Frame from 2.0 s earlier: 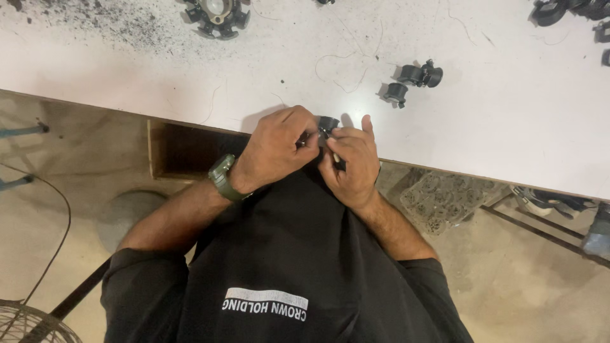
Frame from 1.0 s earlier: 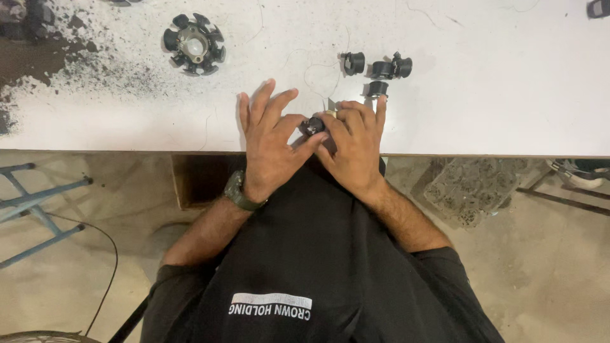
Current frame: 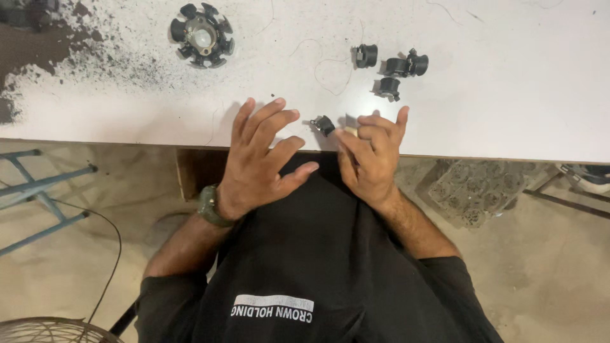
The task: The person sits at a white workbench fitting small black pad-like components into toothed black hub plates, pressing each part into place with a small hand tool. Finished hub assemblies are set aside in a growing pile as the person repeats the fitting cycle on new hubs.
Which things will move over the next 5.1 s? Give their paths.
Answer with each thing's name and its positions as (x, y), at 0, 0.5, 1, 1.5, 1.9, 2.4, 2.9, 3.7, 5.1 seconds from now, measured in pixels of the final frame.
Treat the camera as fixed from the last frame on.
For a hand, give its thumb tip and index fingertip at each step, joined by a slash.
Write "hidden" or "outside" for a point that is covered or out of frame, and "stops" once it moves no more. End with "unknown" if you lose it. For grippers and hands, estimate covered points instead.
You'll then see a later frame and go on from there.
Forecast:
small blade with taped handle: (350, 129) (339, 120) (347, 114) (347, 104) (348, 95) (348, 84) (359, 80) (327, 124) (509, 92)
small black coil bobbin: (366, 55) (366, 55) (366, 55) (366, 55) (366, 55) (366, 55) (366, 55) (366, 55) (375, 43)
small black coil bobbin: (323, 125) (326, 95) (335, 86) (321, 93) (316, 96) (328, 99) (339, 100) (323, 109) hidden
left hand: (313, 153)/(300, 135) (318, 106)/(318, 100) (331, 92)/(329, 90) (312, 102)/(312, 98) (307, 106)/(307, 98) (314, 105)/(312, 84) (331, 109)/(333, 101) (308, 113)/(305, 109) (472, 73)/(491, 15)
right hand: (339, 133)/(341, 119) (332, 115)/(335, 107) (339, 109)/(342, 101) (327, 117)/(328, 114) (324, 114)/(320, 112) (329, 114)/(339, 90) (337, 115)/(348, 93) (328, 130)/(328, 124) (501, 95)/(529, 89)

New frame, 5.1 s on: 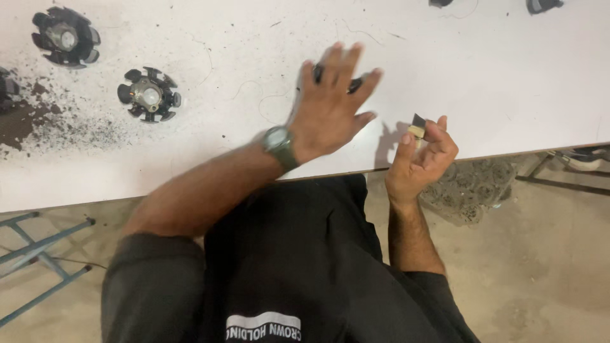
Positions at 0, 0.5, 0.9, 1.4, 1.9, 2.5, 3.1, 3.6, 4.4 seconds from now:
small blade with taped handle: (417, 129) (389, 114) (213, 191) (290, 153) (264, 149) (269, 142) (264, 164) (261, 165) (250, 157)
toothed black hub plate: (149, 95) (149, 95) (158, 87) (261, 147) (258, 146) (260, 150) (267, 157) stops
left hand: (379, 114)/(382, 59) (272, 176)/(271, 130) (160, 120)/(98, 87) (255, 181)/(217, 116) (249, 166)/(240, 151) (233, 175)/(228, 164) (241, 160)/(233, 151) (246, 159)/(239, 154) (244, 157)/(238, 153)
right hand: (410, 133)/(434, 124) (386, 119)/(386, 117) (221, 194)/(225, 189) (292, 156)/(297, 153) (260, 149)/(265, 146) (267, 149)/(270, 143) (259, 162)/(255, 156) stops

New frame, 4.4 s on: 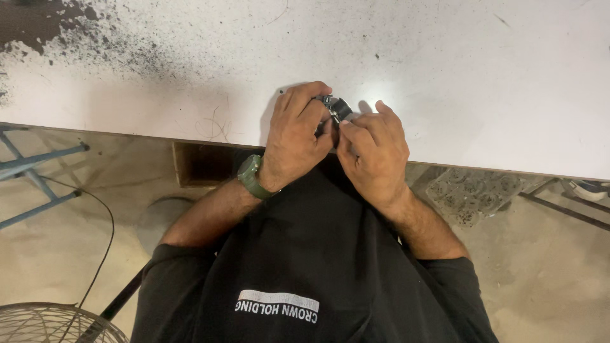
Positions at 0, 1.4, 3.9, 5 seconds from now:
small blade with taped handle: (340, 124) (356, 121) (484, 82) (347, 141)
toothed black hub plate: (327, 120) (337, 130) (467, 78) (483, 80)
toothed black hub plate: outside outside hidden (318, 119)
right hand: (343, 126)/(345, 126) (355, 125)/(363, 121) (480, 87)/(492, 82) (340, 134)/(346, 128)

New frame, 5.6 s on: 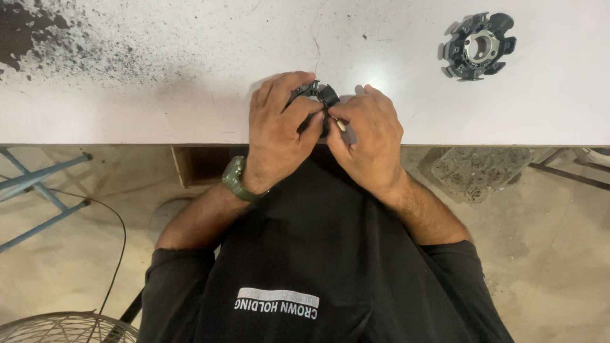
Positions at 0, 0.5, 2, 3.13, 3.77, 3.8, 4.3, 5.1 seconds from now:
small blade with taped handle: (339, 124) (341, 125) (349, 123) (330, 122) (326, 110) (326, 109) (468, 64) (486, 60)
toothed black hub plate: (313, 107) (313, 108) (313, 113) (315, 113) (318, 114) (319, 113) (450, 70) (474, 59)
toothed black hub plate: outside outside outside hidden hidden hidden hidden (295, 96)
left hand: (318, 114)/(316, 106) (314, 109)/(310, 106) (304, 103)/(304, 95) (294, 113)/(292, 107) (302, 117)/(297, 111) (304, 120)/(301, 112) unknown
right hand: (332, 119)/(336, 110) (332, 121)/(335, 113) (337, 117)/(345, 111) (324, 118)/(328, 115) (330, 115)/(332, 112) (332, 115)/(334, 112) (468, 76)/(475, 67) (477, 71)/(492, 64)

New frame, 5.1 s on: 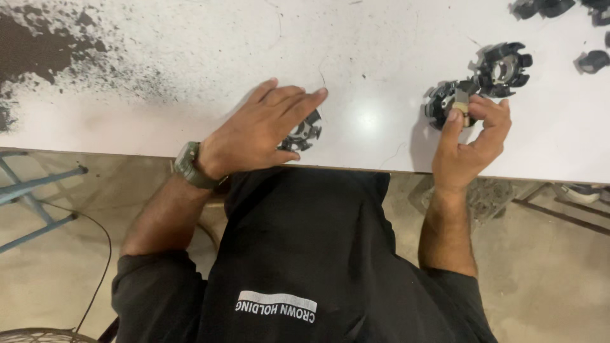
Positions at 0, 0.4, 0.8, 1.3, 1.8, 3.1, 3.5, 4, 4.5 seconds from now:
small blade with taped handle: (460, 107) (336, 150) (329, 151) (329, 150) (315, 141) (324, 149) (316, 145) (373, 157) (403, 157)
toothed black hub plate: (295, 127) (307, 135) (297, 138) (300, 135) (293, 140) (303, 146) (299, 145) (326, 150) (495, 122)
left hand: (294, 156)/(313, 89) (309, 143)/(305, 131) (302, 139)/(300, 130) (305, 137)/(299, 134) (300, 139)/(295, 135) (294, 137)/(292, 131) (292, 140)/(289, 134) (332, 174)/(330, 118) (461, 144)/(505, 91)
right hand: (454, 115)/(466, 110) (335, 150)/(341, 145) (321, 147)/(324, 139) (321, 146)/(324, 138) (319, 147)/(319, 143) (318, 147)/(319, 144) (316, 148)/(316, 145) (367, 156)/(375, 156) (547, 116)/(547, 106)

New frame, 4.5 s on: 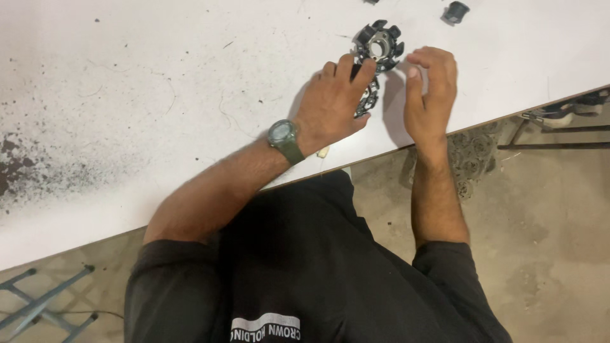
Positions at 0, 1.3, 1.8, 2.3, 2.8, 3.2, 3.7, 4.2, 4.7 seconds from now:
small blade with taped handle: (323, 152) (323, 152) (343, 40) (169, 215) (255, 101) (304, 110) (326, 108) (312, 126) (268, 145)
small black coil bobbin: hidden hidden hidden hidden hidden (204, 139) (204, 139) (209, 152) (248, 161)
left hand: (364, 118)/(371, 60) (179, 190)/(162, 155) (81, 162)/(47, 150) unknown
right hand: (415, 67)/(413, 58) (339, 144)/(348, 123) (339, 42)/(345, 24) (177, 219)/(176, 210) (259, 106)/(260, 107) (307, 115)/(308, 112) (328, 115)/(333, 104) (316, 133)/(319, 121) (260, 178)/(261, 155)

